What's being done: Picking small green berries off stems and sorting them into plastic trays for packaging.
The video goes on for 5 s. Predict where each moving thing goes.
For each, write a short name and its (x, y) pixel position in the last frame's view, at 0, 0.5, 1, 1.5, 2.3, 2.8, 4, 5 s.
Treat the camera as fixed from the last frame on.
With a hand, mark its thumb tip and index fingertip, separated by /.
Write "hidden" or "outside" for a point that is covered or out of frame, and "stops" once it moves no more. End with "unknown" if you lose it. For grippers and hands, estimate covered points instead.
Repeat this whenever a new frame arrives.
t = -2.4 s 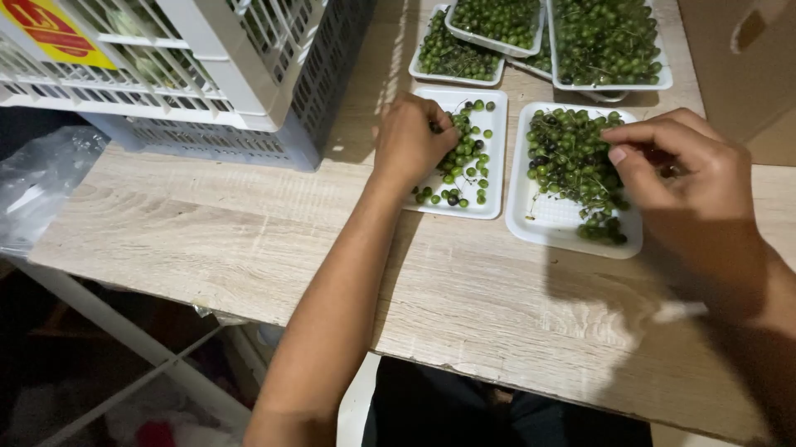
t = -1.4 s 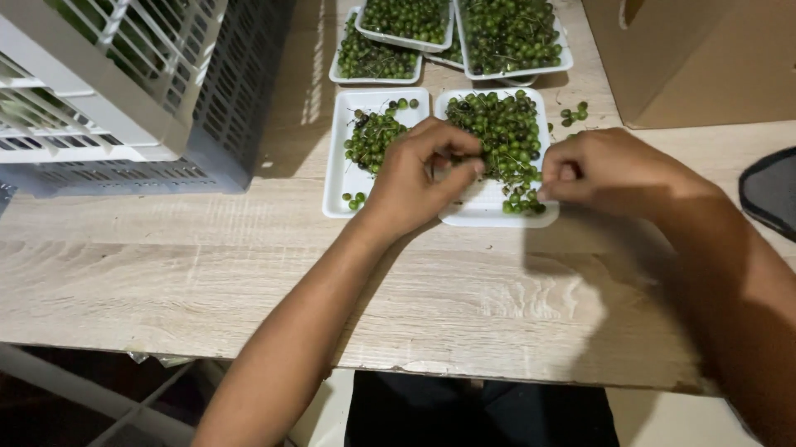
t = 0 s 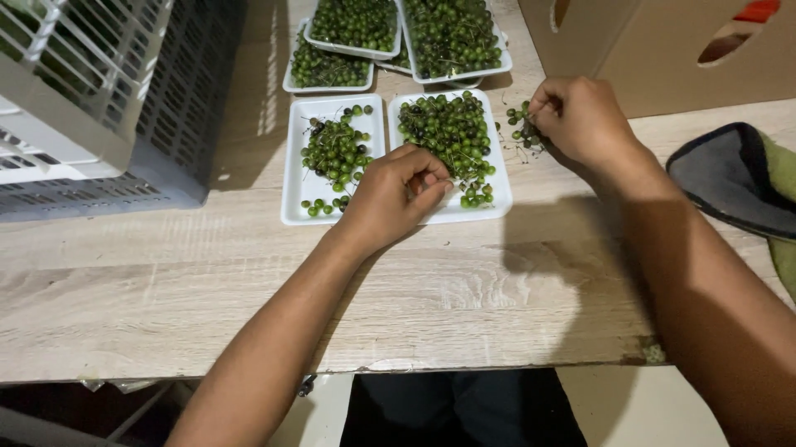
small bunch of green berries: hidden hidden hidden (449, 167) (410, 174) (411, 175) (414, 175) (420, 177)
left hand: (447, 187)/(446, 185) (440, 172)/(442, 176) (429, 151)/(440, 153) (417, 135)/(451, 152) (400, 130)/(434, 153) (401, 130)/(437, 153) (397, 127)/(441, 151) (405, 129)/(445, 156)
right hand: (534, 114)/(528, 117) (511, 133)/(502, 140) (473, 209)/(461, 205) (461, 176)/(451, 168) (476, 192)/(463, 193) (464, 202)/(461, 193) (467, 182)/(464, 178) (485, 184)/(460, 187)

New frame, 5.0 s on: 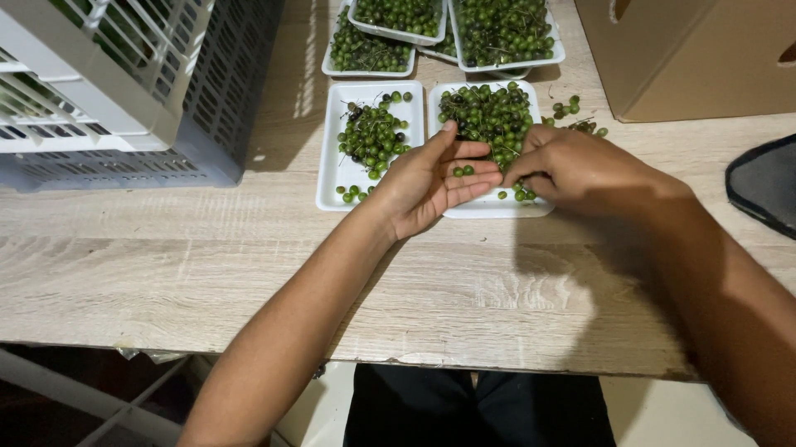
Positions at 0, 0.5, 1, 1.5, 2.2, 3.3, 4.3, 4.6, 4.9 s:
left hand: (454, 121)/(489, 151) (454, 122)/(490, 151) (467, 137)/(495, 159) (486, 173)/(493, 156) (465, 153)/(488, 151) (456, 127)/(491, 152) (428, 107)/(470, 127) (427, 107)/(469, 131) (437, 111)/(478, 134)
right hand: (529, 183)/(500, 184) (520, 180)/(508, 181) (504, 171)/(506, 185) (506, 159)/(500, 174) (501, 189)/(497, 183) (495, 169)/(482, 163) (511, 197)/(508, 196) (518, 183)/(506, 181) (513, 174)/(496, 176)

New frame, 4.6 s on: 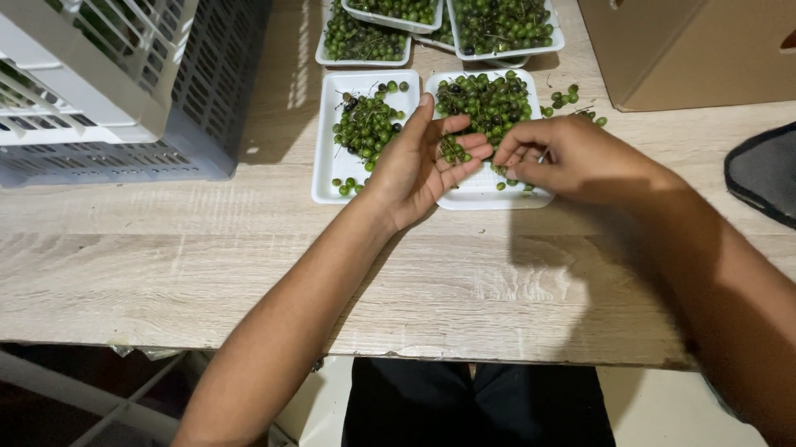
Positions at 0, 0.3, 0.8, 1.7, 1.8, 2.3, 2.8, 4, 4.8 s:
small bunch of green berries: (454, 150) (455, 153) (455, 156) (457, 158) (456, 158) (457, 158) (460, 161) (466, 164) (465, 165)
dark green berry: hidden (502, 163) (507, 154) (547, 106) (538, 108) (532, 121) (508, 136) (571, 118) hidden
left hand: (423, 96)/(466, 121) (434, 100)/(475, 124) (438, 102)/(475, 126) (439, 101)/(479, 127) (439, 101)/(479, 127) (441, 103)/(479, 128) (444, 103)/(484, 131) (454, 113)/(492, 142) (453, 112)/(491, 142)
right hand: (516, 173)/(503, 172) (511, 165)/(493, 167) (512, 151)/(503, 159) (559, 97)/(535, 99) (552, 105)/(531, 100) (540, 119)/(525, 113) (520, 144)/(507, 130) (596, 98)/(576, 84) (542, 173)/(542, 171)

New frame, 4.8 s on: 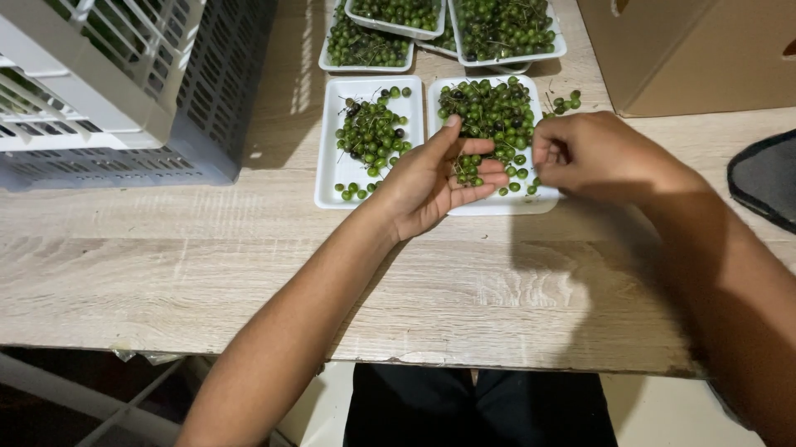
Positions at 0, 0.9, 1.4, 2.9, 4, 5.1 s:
small bunch of green berries: (468, 170) (468, 170) (473, 173) (465, 169) (467, 171) (451, 163)
left hand: (456, 118)/(494, 147) (457, 118)/(494, 148) (457, 119)/(498, 154) (455, 117)/(493, 148) (451, 118)/(490, 148) (463, 140)/(475, 134)
right hand: (545, 178)/(544, 176) (529, 204)/(532, 208) (501, 168)/(486, 158) (514, 203)/(515, 202) (524, 145)/(499, 136) (520, 178)/(508, 178)

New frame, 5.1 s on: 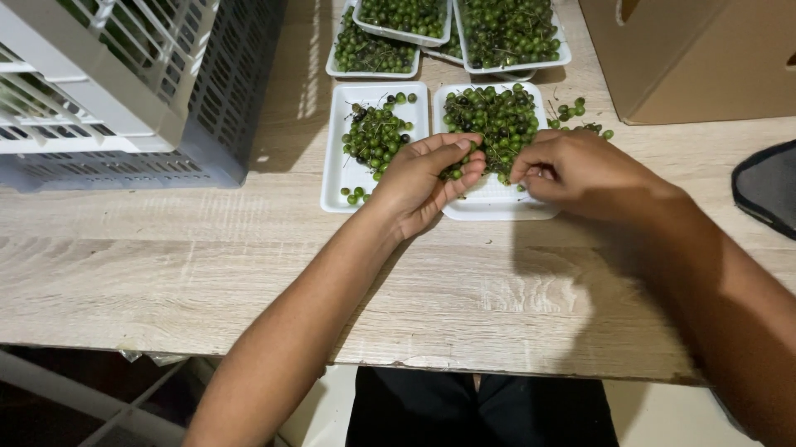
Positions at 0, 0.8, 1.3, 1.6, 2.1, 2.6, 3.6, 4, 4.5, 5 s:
small bunch of green berries: (455, 168) (457, 169) (458, 167) (458, 166) (458, 169) (459, 169) (455, 165) (456, 165) (455, 164) (470, 183)
left hand: (468, 146)/(480, 139) (470, 150)/(482, 142) (469, 152)/(481, 145) (468, 152)/(480, 144) (467, 150)/(480, 145) (467, 149)/(480, 146) (448, 133)/(478, 145) (446, 130)/(480, 148) (445, 127)/(479, 146) (468, 135)/(499, 162)
right hand: (524, 183)/(512, 183) (563, 158)/(548, 177) (599, 112)/(587, 119) (607, 106)/(583, 102) (525, 180)/(519, 178) (539, 176)/(526, 180) (509, 201)/(501, 193) (511, 198)/(499, 190) (514, 185)/(506, 183) (494, 188)/(488, 181)

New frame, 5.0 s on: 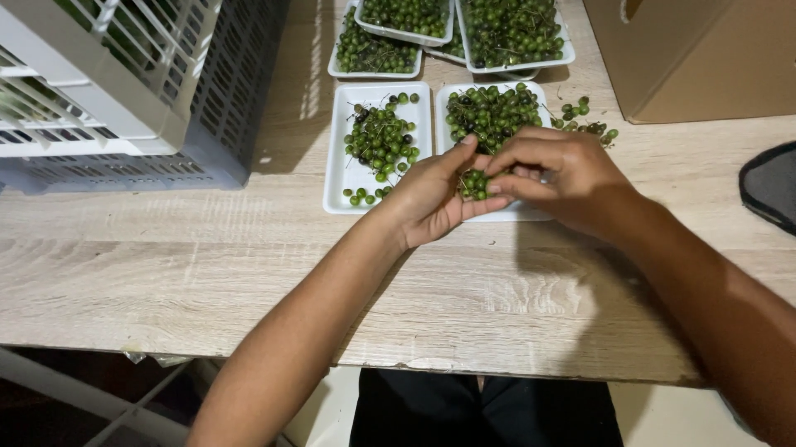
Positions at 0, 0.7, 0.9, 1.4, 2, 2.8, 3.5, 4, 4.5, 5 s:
small bunch of green berries: (474, 184) (467, 171) (467, 170) (466, 170) (467, 171) (480, 180) (472, 175) (359, 114) (379, 135) hidden
left hand: (472, 136)/(502, 162) (455, 123)/(483, 142) (453, 118)/(490, 145) (452, 119)/(485, 144) (453, 119)/(488, 146) (465, 128)/(479, 144) (459, 127)/(500, 156) (329, 73)/(364, 81) (334, 73)/(367, 72) (373, 136)/(379, 125)
right hand: (498, 189)/(492, 182) (543, 157)/(535, 167) (552, 156)/(530, 159) (536, 183)/(527, 169) (540, 169)/(532, 169) (501, 180)/(490, 164) (519, 141)/(516, 133) (527, 132)/(529, 138) (533, 129)/(536, 132) (543, 121)/(539, 115)

